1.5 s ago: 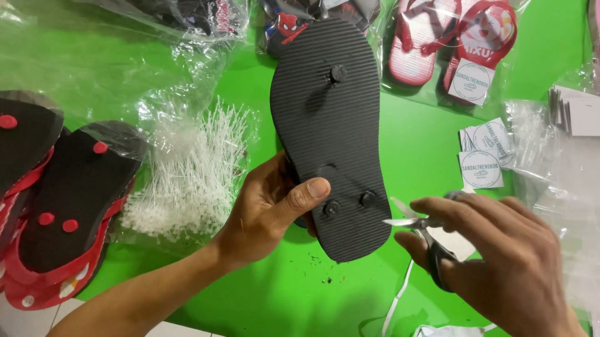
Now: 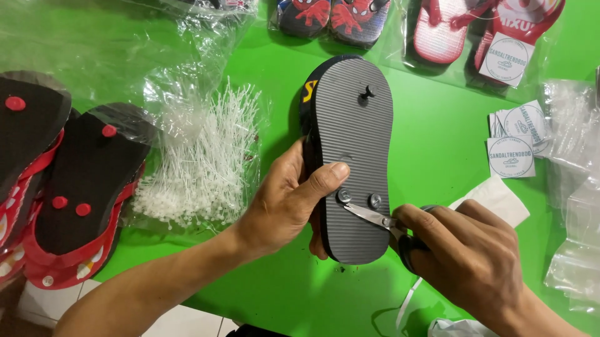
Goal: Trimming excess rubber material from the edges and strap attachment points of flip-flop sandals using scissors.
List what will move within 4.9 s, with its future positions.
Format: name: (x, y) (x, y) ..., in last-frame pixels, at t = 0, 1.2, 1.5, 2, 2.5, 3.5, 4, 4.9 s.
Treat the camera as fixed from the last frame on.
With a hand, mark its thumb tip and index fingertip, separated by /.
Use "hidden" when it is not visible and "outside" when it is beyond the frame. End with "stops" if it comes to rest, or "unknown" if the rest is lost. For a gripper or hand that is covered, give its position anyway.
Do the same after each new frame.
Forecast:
black Spider-Man flip-flop: (352, 159) (338, 155) (340, 157) (363, 109) (395, 131) (356, 133) (369, 126) (353, 132)
black-handled scissors: (392, 225) (394, 234) (396, 236) (412, 233) (404, 233) (408, 221) (389, 223) (385, 222)
left hand: (344, 168)/(358, 155) (337, 170)/(345, 159) (332, 166)/(347, 144) (332, 178)/(344, 150) (349, 184)/(351, 170) (326, 148)/(341, 133) (329, 172)/(323, 158) (308, 136)/(334, 123)
right hand: (407, 217)/(403, 218) (379, 256)/(381, 245) (380, 262)/(389, 247) (391, 242)/(418, 223) (420, 228)/(427, 211) (428, 234)/(427, 200) (403, 249)/(406, 206) (380, 223)/(404, 213)

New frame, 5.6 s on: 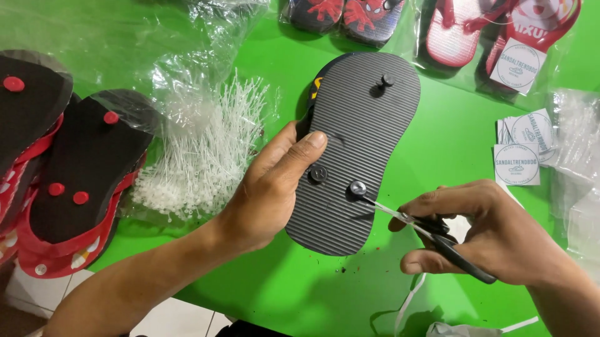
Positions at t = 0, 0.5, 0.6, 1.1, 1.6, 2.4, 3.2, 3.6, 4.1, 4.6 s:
black Spider-Man flip-flop: (354, 153) (354, 151) (357, 147) (375, 113) (355, 111) (359, 154) (372, 163) (375, 188) (367, 196) (362, 186)
black-handled scissors: (417, 227) (419, 231) (409, 222) (417, 225) (406, 230) (433, 223) (408, 235) (404, 249) (415, 250) (406, 245)
left hand: (318, 136)/(347, 120) (325, 138)/(354, 121) (328, 137)/(355, 121) (352, 169)/(342, 126) (370, 205)/(355, 201) (344, 174)/(344, 119) (356, 191)/(357, 113) (360, 204)/(358, 133) (354, 201)/(361, 134) (353, 192)/(351, 123)
right hand: (408, 273)/(390, 232) (407, 273)/(388, 229) (395, 265)/(400, 217) (408, 247)/(431, 221) (421, 225)/(428, 199) (420, 257)/(430, 219) (408, 255)/(419, 222) (404, 295)/(402, 248) (420, 301)/(397, 271) (398, 283)/(405, 247)

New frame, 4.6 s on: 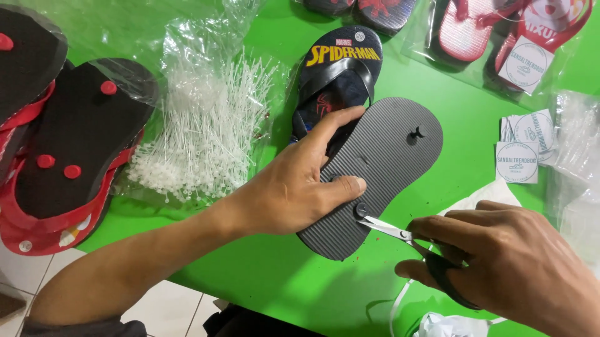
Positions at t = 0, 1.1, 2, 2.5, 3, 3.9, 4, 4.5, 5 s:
black Spider-Man flip-flop: (373, 175) (382, 153) (427, 105) (389, 101) (389, 88) (401, 107) (401, 101) (438, 128) (446, 166)
black-handled scissors: (410, 238) (408, 245) (432, 249) (430, 247) (438, 247) (425, 252) (427, 254) (454, 249) (457, 257)
left hand: (365, 181)/(364, 111) (362, 166)/(366, 86) (385, 199)/(359, 76) (386, 187)/(345, 87) (384, 184)/(337, 77) (391, 193)/(356, 89) (388, 194)/(351, 88) (392, 215)/(371, 104) (390, 235)/(394, 134)
right hand: (399, 274)/(408, 240) (395, 249)/(418, 237) (490, 297)/(395, 288) (433, 290)/(392, 263) (469, 303)/(409, 285) (424, 303)/(392, 269) (430, 300)/(393, 268) (485, 301)/(423, 277) (493, 301)/(434, 287)

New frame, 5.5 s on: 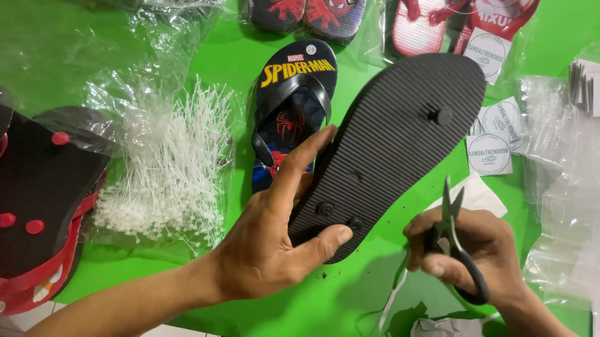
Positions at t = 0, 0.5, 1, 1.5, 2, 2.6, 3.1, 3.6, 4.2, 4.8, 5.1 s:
black Spider-Man flip-flop: (386, 159) (392, 182) (398, 200) (420, 219) (398, 212) (392, 195) (391, 173) (393, 185) (390, 179) (368, 181) (365, 195)
black-handled scissors: (449, 234) (470, 208) (484, 222) (515, 235) (515, 229) (543, 231) (579, 210) (571, 175) (577, 177) (558, 217) (541, 238)
left hand: (345, 229)/(328, 131) (349, 215)/(362, 156) (346, 214)/(370, 186) (345, 304)/(382, 181) (351, 229)/(370, 226) (332, 207)/(362, 216) (309, 184)/(343, 197) (328, 206)/(355, 215) (322, 195)/(325, 156) (295, 189)/(282, 159) (295, 172)/(289, 165)
right hand: (427, 265)/(409, 233) (425, 227)/(429, 203) (438, 227)/(469, 194) (472, 239)/(488, 209) (454, 226)/(484, 199) (470, 222)/(500, 195) (523, 190)/(537, 179) (505, 187)/(512, 161) (505, 189)/(522, 164) (483, 220)/(518, 192) (471, 230)/(509, 208)

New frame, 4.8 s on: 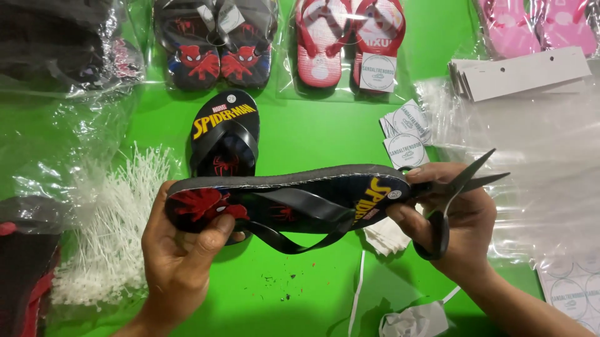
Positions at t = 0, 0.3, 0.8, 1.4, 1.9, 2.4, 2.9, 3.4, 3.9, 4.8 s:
black Spider-Man flip-flop: (289, 201) (282, 215) (290, 206) (282, 204) (277, 203) (211, 197) (226, 252) (239, 265) (247, 177) (205, 187)
black-handled scissors: (447, 194) (431, 215) (428, 201) (418, 203) (394, 208) (436, 186) (411, 214) (344, 252) (326, 205) (344, 237)
left hand: (225, 224)/(211, 200) (215, 210)/(209, 205) (227, 234)/(220, 203) (177, 238)/(198, 191) (219, 219)/(193, 197) (183, 226)/(170, 197) (218, 261)/(217, 223) (244, 281)/(227, 248) (255, 247)/(260, 188) (287, 250)/(285, 221)
right hand: (396, 211)/(415, 181) (383, 223)/(401, 197) (387, 208)/(405, 186) (375, 210)/(394, 191) (365, 222)/(372, 196) (387, 203)/(408, 168) (368, 244)/(377, 190) (304, 271)/(295, 208) (302, 237)/(293, 227) (322, 265)/(336, 226)

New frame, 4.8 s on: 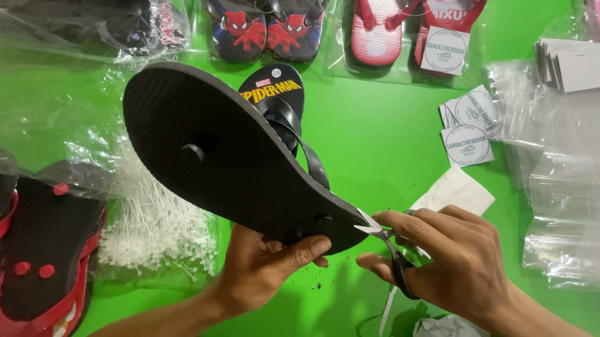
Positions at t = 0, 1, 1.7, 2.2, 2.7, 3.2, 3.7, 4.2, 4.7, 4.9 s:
black Spider-Man flip-flop: (242, 168) (245, 173) (256, 173) (265, 172) (267, 170) (270, 168) (273, 171) (279, 175) stops
left hand: (324, 245)/(323, 212) (322, 247)/(317, 202) (327, 249)/(330, 216) (331, 246)/(334, 206) (331, 246)/(336, 210) (335, 248)/(339, 212) (336, 249)/(338, 212) (341, 251)/(345, 220) (340, 251)/(344, 214) (341, 252)/(349, 226)
right hand: (359, 263)/(379, 223) (366, 256)/(388, 241) (365, 265)/(390, 236) (367, 254)/(393, 236) (369, 248)/(397, 240) (371, 272)/(393, 231) (373, 278)/(391, 236) (367, 266)/(390, 236) (363, 272)/(387, 231) (365, 272)/(388, 232)

